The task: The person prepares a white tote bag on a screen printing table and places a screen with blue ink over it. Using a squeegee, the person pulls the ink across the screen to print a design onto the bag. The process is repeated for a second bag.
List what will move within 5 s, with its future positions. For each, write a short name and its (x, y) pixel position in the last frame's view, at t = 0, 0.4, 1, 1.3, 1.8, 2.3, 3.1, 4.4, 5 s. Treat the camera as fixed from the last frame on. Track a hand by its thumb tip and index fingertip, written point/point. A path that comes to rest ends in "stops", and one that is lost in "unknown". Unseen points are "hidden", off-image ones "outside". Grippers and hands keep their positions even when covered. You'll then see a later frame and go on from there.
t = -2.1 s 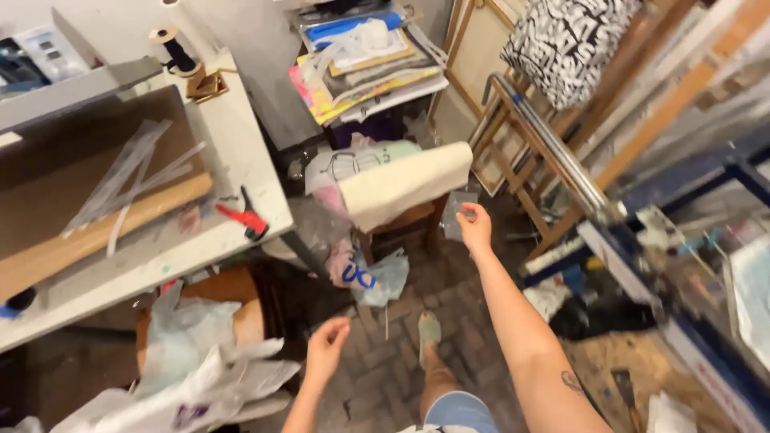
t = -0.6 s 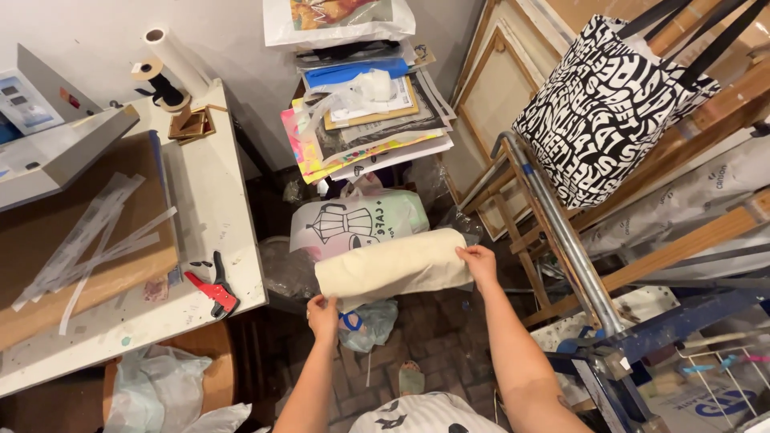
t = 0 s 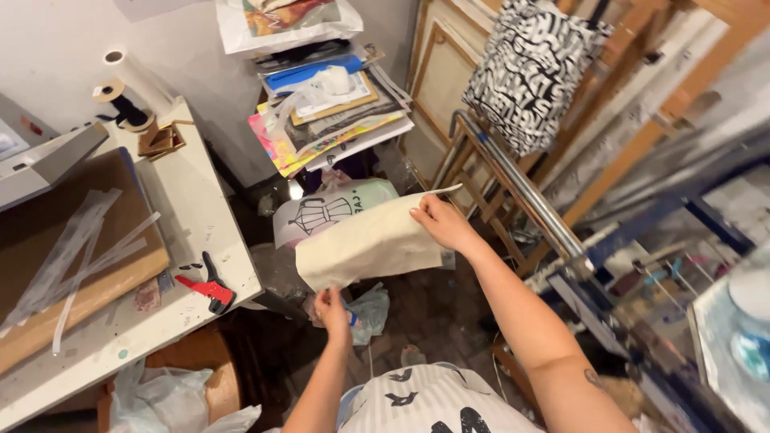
cream canvas tote bag: (373, 244) (408, 342) outside outside outside outside outside outside outside
left hand: (333, 283)/(322, 289) (439, 428)/(379, 356) outside outside outside outside outside outside outside
right hand: (412, 214)/(423, 217) (450, 317)/(480, 304) outside outside outside outside outside outside outside

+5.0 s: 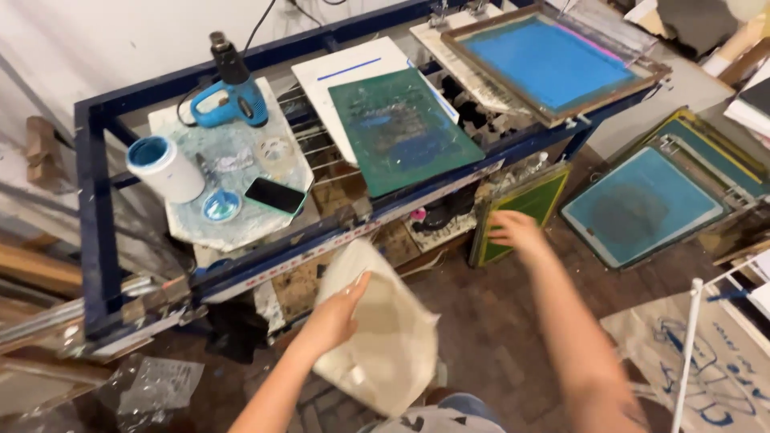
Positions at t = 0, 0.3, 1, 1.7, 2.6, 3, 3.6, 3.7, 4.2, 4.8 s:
cream canvas tote bag: (377, 331) (355, 314) (347, 341) (354, 360) outside outside (600, 345) (565, 315) (454, 172) (401, 125)
green ink-stained board: (401, 129) (401, 128) (460, 99) outside outside outside outside outside (520, 303) (443, 187)
left hand: (344, 320)/(369, 272) (314, 314)/(347, 293) (303, 343)/(317, 289) (374, 342)/(399, 273) outside outside (494, 415)/(502, 394) (458, 380)/(474, 367) (362, 217)/(377, 216) (341, 131)/(342, 137)
right hand: (495, 215)/(492, 214) (447, 156)/(463, 173) (520, 122)/(521, 127) outside outside outside outside outside/(697, 425) (556, 276)/(546, 253) (461, 175)/(470, 170)

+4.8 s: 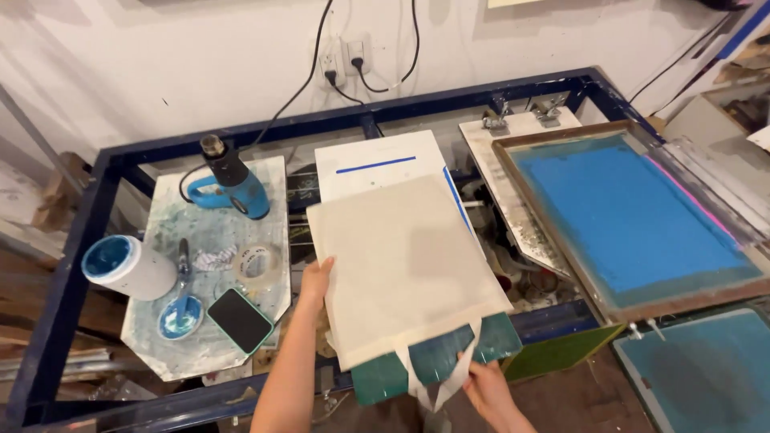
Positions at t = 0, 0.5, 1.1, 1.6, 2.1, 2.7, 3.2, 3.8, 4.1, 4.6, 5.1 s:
cream canvas tote bag: (403, 267) (395, 235) (391, 239) (399, 238) (393, 237) (390, 237) (392, 239) (391, 237) (391, 236) (392, 234) (392, 226)
green ink-stained board: (436, 357) (419, 317) (421, 323) (426, 320) (418, 302) (416, 300) (422, 307) (420, 307) (419, 305) (416, 309) (413, 311)
left hand: (331, 258)/(335, 259) (333, 228)/(335, 233) (329, 231)/(313, 232) (323, 221)/(322, 227) (318, 179)/(315, 184) (321, 178)/(316, 182) (320, 182)/(312, 185) (324, 189)/(314, 191) (326, 187)/(316, 187) (325, 192)/(312, 190) (326, 252)/(316, 247)
right hand: (459, 354)/(472, 352) (457, 315)/(453, 313) (445, 198)/(451, 199) (446, 181)/(455, 177) (430, 162)/(433, 160) (432, 159)/(436, 159) (433, 158)/(438, 156) (431, 161)/(435, 160) (433, 162)/(436, 161) (433, 169)/(440, 154) (455, 239)/(462, 211)

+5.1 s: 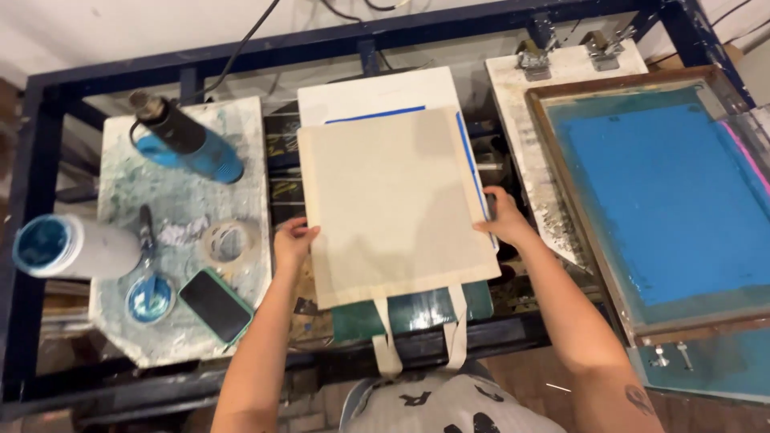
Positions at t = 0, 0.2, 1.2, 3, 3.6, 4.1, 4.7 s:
green ink-stained board: (415, 310) (415, 305) (424, 296) stops
metal squeegee with pink blade: (756, 150) (756, 150) (756, 150) (756, 150) (756, 150) (756, 150) outside
left hand: (320, 228)/(307, 220) (318, 241)/(302, 221) (334, 196)/(330, 169) outside (395, 327)/(389, 282) (432, 355)/(416, 333) (603, 253)/(624, 225)
right hand: (472, 229)/(484, 192) (478, 249)/(482, 210) (403, 129)/(427, 113) (340, 253)/(358, 215) (441, 305)/(472, 270) (675, 355)/(665, 308) outside

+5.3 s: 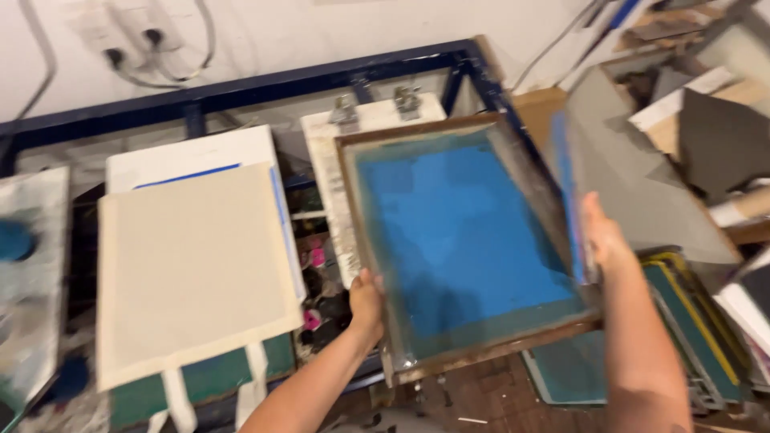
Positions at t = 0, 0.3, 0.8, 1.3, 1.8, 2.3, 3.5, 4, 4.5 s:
wood-framed printing screen with blue ink: (463, 241) (390, 183) (151, 244) (170, 249) (189, 260) (201, 273) (184, 270) stops
metal squeegee with pink blade: (575, 198) (540, 185) (272, 299) (289, 269) (318, 241) (307, 246) (278, 223) (173, 157) (189, 184)
left hand: (362, 270)/(373, 276) (248, 255)/(266, 254) outside/(10, 336) (34, 349)/(69, 332) (62, 334)/(85, 329) (84, 329)/(105, 329) outside/(199, 399) (217, 418)/(218, 388) (208, 424)/(213, 390)
right hand: (593, 188)/(578, 220) (568, 172)/(534, 201) (297, 258)/(284, 267) (312, 265)/(292, 284) (333, 244)/(323, 262) (319, 243)/(315, 259) (287, 226)/(293, 226) (173, 177)/(181, 152) (188, 195)/(192, 180)

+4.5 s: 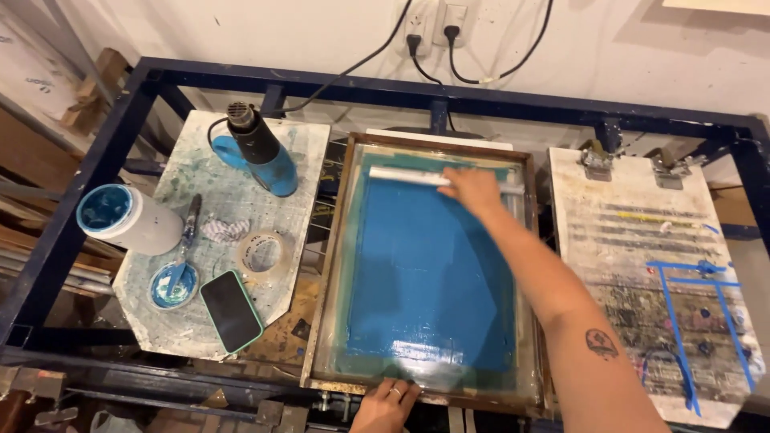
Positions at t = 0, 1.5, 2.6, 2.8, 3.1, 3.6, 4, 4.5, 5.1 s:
metal squeegee with pink blade: (445, 180) (441, 170) (443, 290) (437, 319) (434, 343) (433, 325) (437, 317) (444, 207) (447, 172)
left hand: (405, 415)/(418, 385) (396, 171)/(395, 169) (381, 288)/(376, 287) (378, 320)/(371, 316) (379, 341)/(368, 336) outside/(406, 372) outside/(404, 391) (397, 430)/(404, 389) outside/(401, 384)
right hand: (440, 190)/(448, 177) (454, 184)/(482, 173) (446, 302)/(481, 296) (445, 331)/(478, 324) (443, 354)/(479, 347) (448, 344)/(474, 325) (450, 343)/(474, 317) (456, 225)/(481, 193) (455, 190)/(475, 168)

